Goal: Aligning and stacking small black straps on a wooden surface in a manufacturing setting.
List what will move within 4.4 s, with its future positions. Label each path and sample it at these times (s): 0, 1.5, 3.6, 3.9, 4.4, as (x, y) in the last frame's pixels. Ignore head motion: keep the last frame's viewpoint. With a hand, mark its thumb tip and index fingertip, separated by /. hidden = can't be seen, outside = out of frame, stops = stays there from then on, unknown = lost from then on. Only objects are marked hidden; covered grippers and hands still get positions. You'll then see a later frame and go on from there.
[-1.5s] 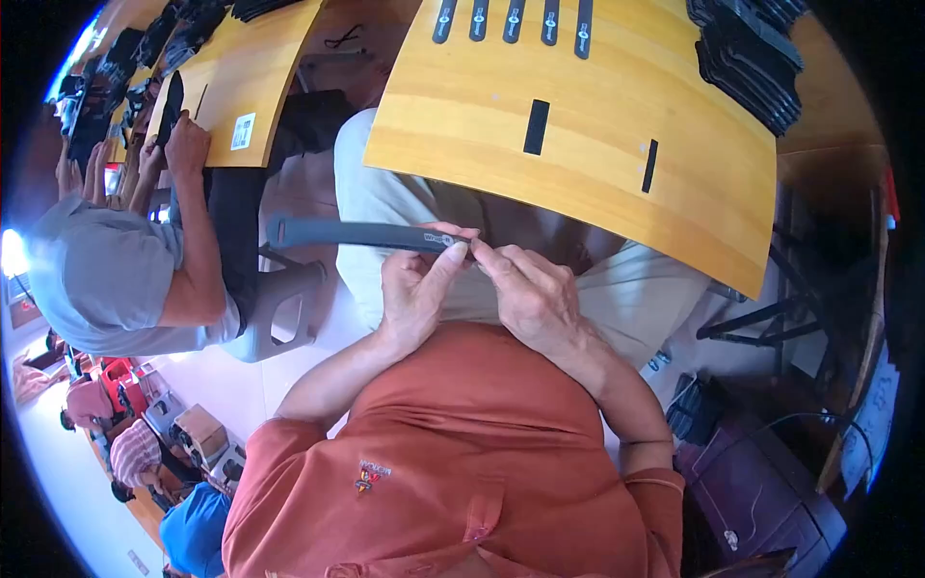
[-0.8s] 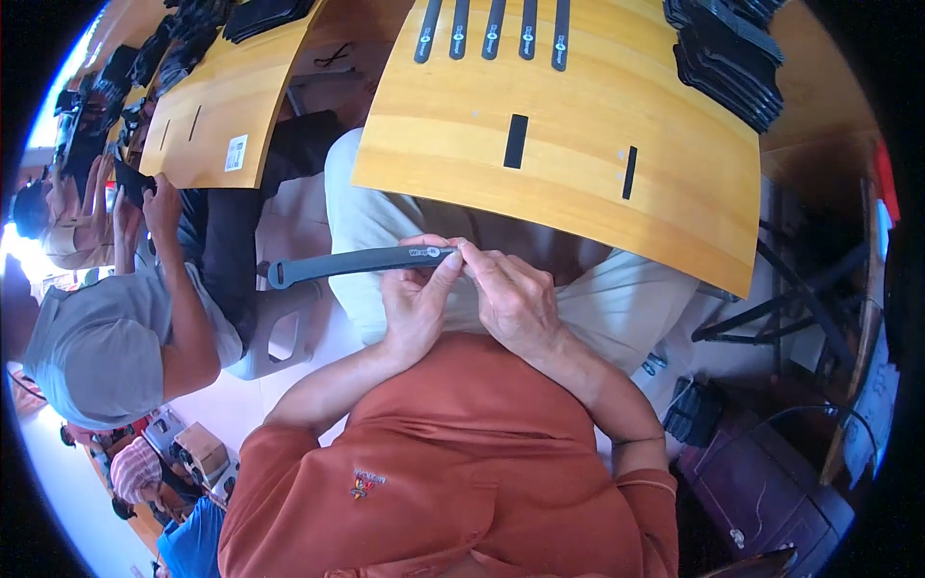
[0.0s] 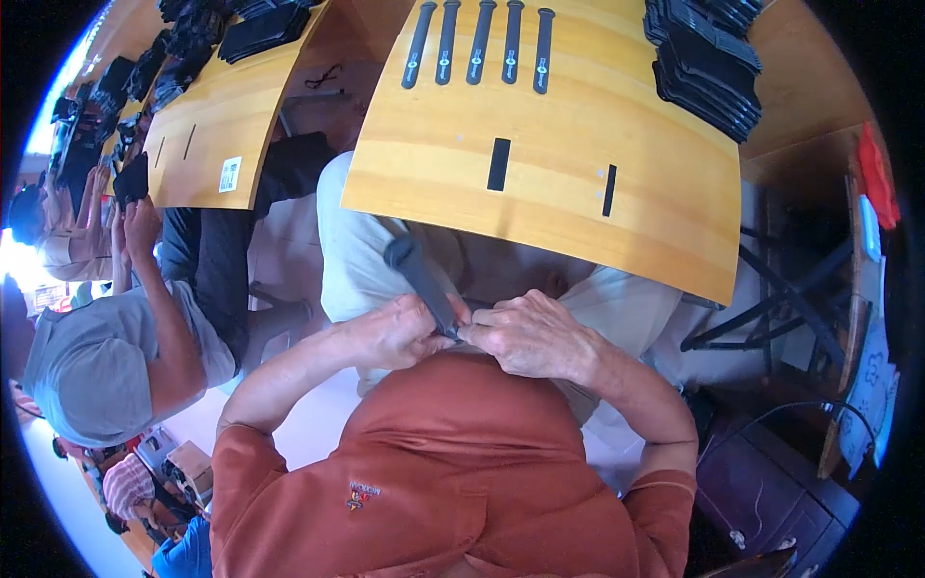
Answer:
black strap with logo: (426, 286) (448, 254) (579, 51) stops
bundle of black straps: (426, 289) (449, 257) (365, 257) (369, 263) (384, 260)
left hand: (443, 345)/(462, 324) (420, 352)/(431, 343) (397, 312)/(420, 296) (418, 316)/(435, 297) (438, 317)/(453, 294)
right hand: (495, 339)/(467, 328) (444, 340)/(436, 337) (572, 91)/(579, 83) (578, 101)/(588, 86) (516, 456)/(536, 434)

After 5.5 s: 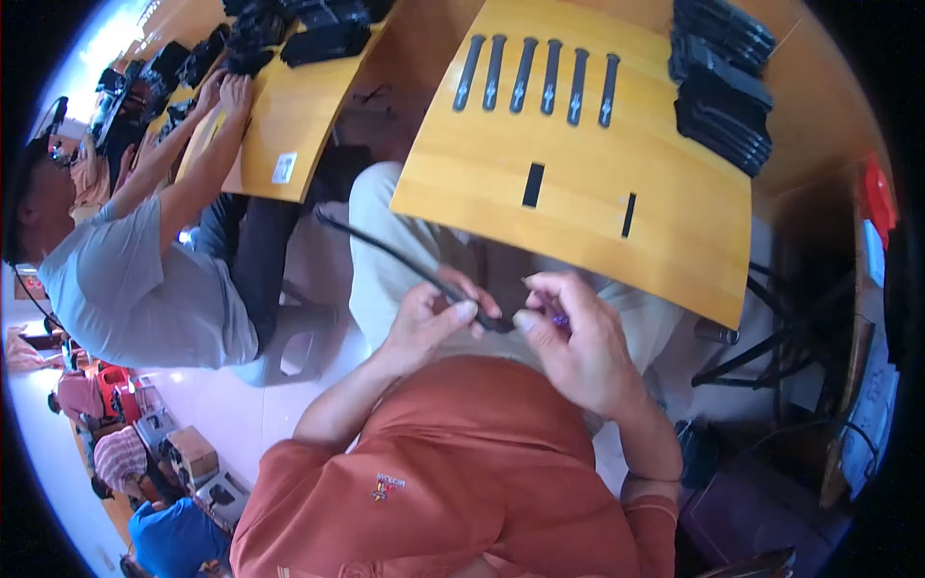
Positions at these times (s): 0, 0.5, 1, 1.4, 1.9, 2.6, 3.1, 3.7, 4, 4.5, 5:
black strap with logo: hidden hidden hidden hidden hidden hidden hidden (452, 284) (453, 266) (463, 247) (490, 256)
bundle of black straps: (409, 266) (406, 267) (411, 266) (401, 279) (397, 322) (402, 269) (430, 249) (444, 291) (446, 274) (457, 255) (484, 265)
left hand: (470, 307)/(472, 293) (483, 322)/(476, 286) (487, 316)/(481, 288) (481, 314)/(474, 289) (482, 319)/(481, 304) (478, 308)/(479, 295) (497, 293)/(493, 277) (481, 351)/(497, 328) (484, 344)/(490, 320) (495, 340)/(495, 317) (478, 363)/(491, 351)
right hand: (523, 318)/(532, 290) (514, 330)/(506, 307) (515, 330)/(508, 305) (514, 324)/(507, 302) (514, 323)/(509, 303) (500, 319)/(497, 309) (515, 306)/(505, 283) (522, 346)/(500, 338) (513, 343)/(498, 329) (501, 336)/(496, 323) (503, 346)/(504, 343)

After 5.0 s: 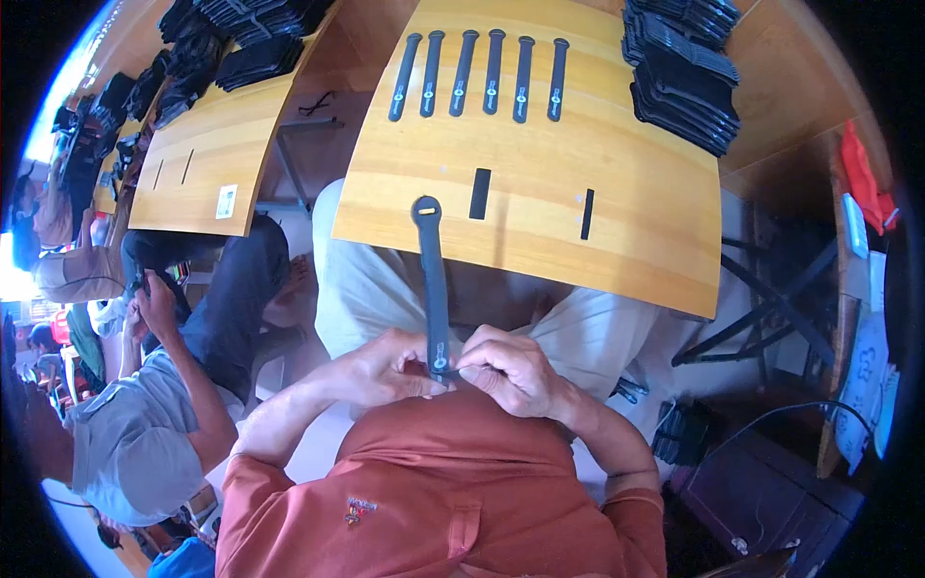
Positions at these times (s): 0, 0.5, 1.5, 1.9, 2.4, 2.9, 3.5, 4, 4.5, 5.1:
black strap with logo: (435, 286) (464, 276) (657, 90) (597, 97) (593, 82) (589, 92) stops
bundle of black straps: (435, 288) (464, 278) (390, 277) (393, 270) (395, 266) (354, 269) (352, 282) (346, 298) (341, 310) (347, 357)
left hand: (440, 390)/(452, 376) (444, 367)/(456, 357) (383, 360)/(389, 353) (368, 336)/(407, 340) (397, 340)/(420, 330) (422, 313)/(421, 300) (424, 314)/(414, 290) (428, 322)/(417, 305) (428, 329)/(422, 315) (429, 334)/(427, 323)
right hand: (463, 372)/(464, 369) (444, 380)/(451, 366) (712, 121)/(721, 112) (608, 144)/(604, 137) (592, 135)/(591, 130) (543, 229)/(542, 210) (460, 330)/(452, 308) (464, 330)/(457, 312) (460, 340)/(455, 324) (462, 338)/(461, 335)

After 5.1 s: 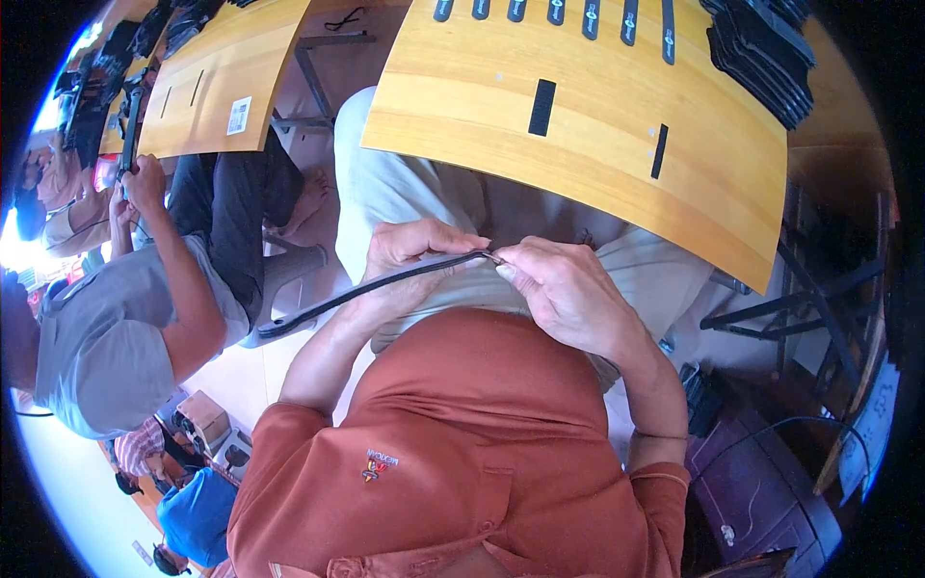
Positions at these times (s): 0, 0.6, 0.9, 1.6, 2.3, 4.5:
black strap with logo: hidden hidden hidden hidden (419, 192) (839, 167)
bundle of black straps: (373, 285) (419, 331) (372, 277) (400, 198) (415, 193) (471, 233)
left hand: (470, 262)/(469, 250) (473, 268)/(475, 264) (475, 268)/(469, 260) (490, 248)/(485, 221) (482, 265)/(490, 235) (413, 321)/(421, 320)
right hand: (509, 272)/(508, 267) (515, 274)/(512, 272) (494, 276)/(504, 277) (511, 257)/(501, 231) (513, 272)/(498, 254) (853, 225)/(852, 223)

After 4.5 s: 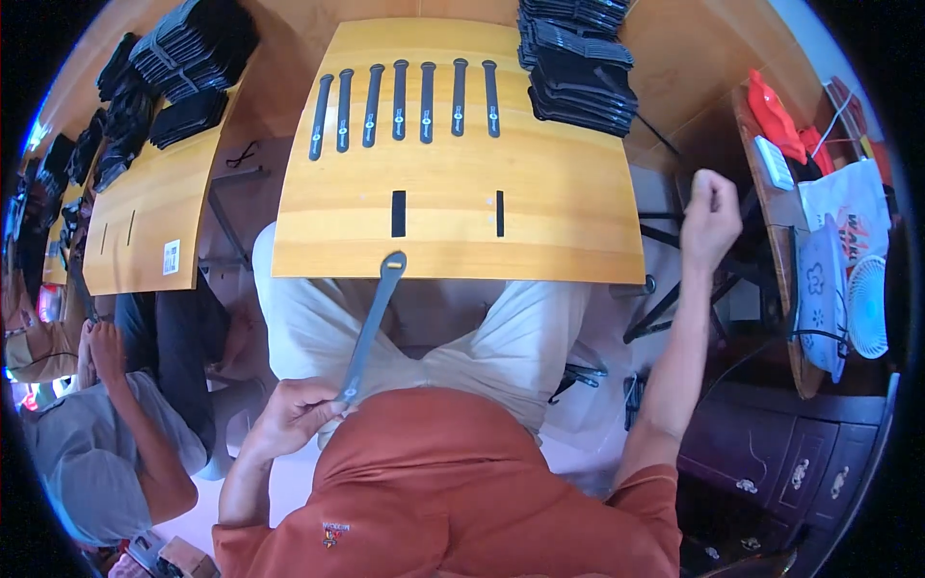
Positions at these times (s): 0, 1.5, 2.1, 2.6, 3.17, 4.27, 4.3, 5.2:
black strap with logo: (662, 139) (557, 191) stops
bundle of black straps: (370, 328) (308, 345) (311, 355) (320, 398) (343, 430) (350, 408) (351, 405) (314, 303)
left hand: (343, 409)/(349, 407) (396, 358)/(386, 340) (399, 356)/(395, 342) (397, 359)/(393, 348) (400, 365)/(401, 352) (414, 357)/(413, 345) (412, 355)/(412, 344) (404, 335)/(396, 322)
right hand: (700, 175)/(700, 175) (434, 366)/(425, 341) (424, 359)/(414, 342) (435, 359)/(419, 341) (432, 362)/(421, 353) (438, 356)/(433, 350) (439, 356)/(433, 349) (410, 343)/(398, 318)

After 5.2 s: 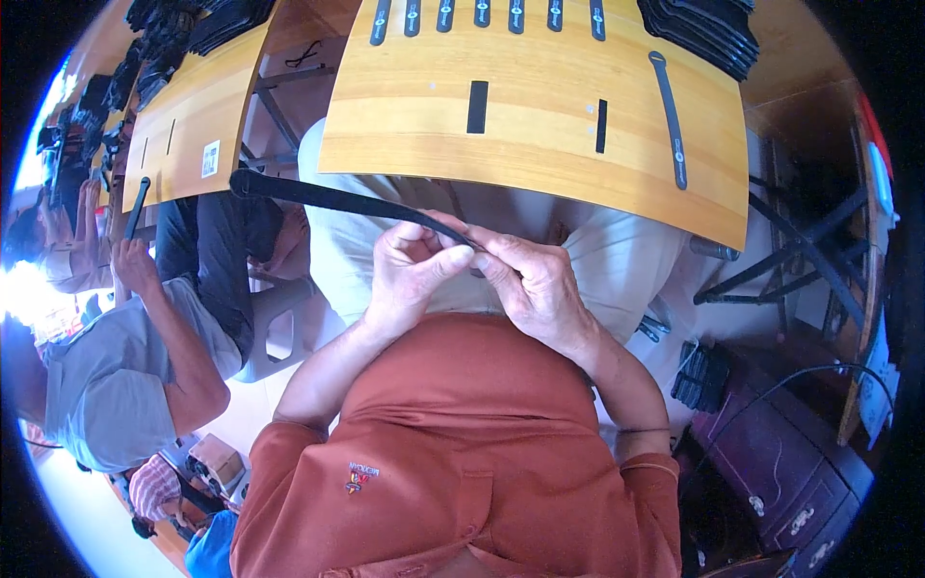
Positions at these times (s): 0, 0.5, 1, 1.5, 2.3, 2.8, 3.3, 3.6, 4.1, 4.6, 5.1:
black strap with logo: hidden hidden hidden hidden (784, 116) (728, 156) (703, 172) stops
bundle of black straps: (361, 204) (364, 181) (400, 181) (401, 217) (408, 330) (443, 311) (439, 303) (472, 299) (483, 256) (395, 243) (438, 246)
small purple pick tool: hidden hidden hidden hidden hidden hidden hidden hidden (578, 338) (568, 245) (714, 96)
left hand: (468, 251)/(461, 234) (459, 248)/(447, 246) (456, 286)/(447, 283) (458, 316)/(447, 314) (392, 435)/(384, 429) (403, 417)/(389, 405) (419, 383)/(412, 383) (451, 370)/(440, 368) (505, 361)/(506, 327) (391, 236)/(431, 244) (467, 262)/(471, 264)
right hand: (474, 262)/(464, 230) (474, 260)/(465, 228) (476, 299)/(469, 267) (487, 286)/(480, 281) (819, 160)/(812, 157) (780, 196)/(779, 194) (755, 204)/(755, 211) (688, 218)/(681, 219) (515, 343)/(510, 316) (560, 253)/(558, 217) (715, 103)/(715, 95)

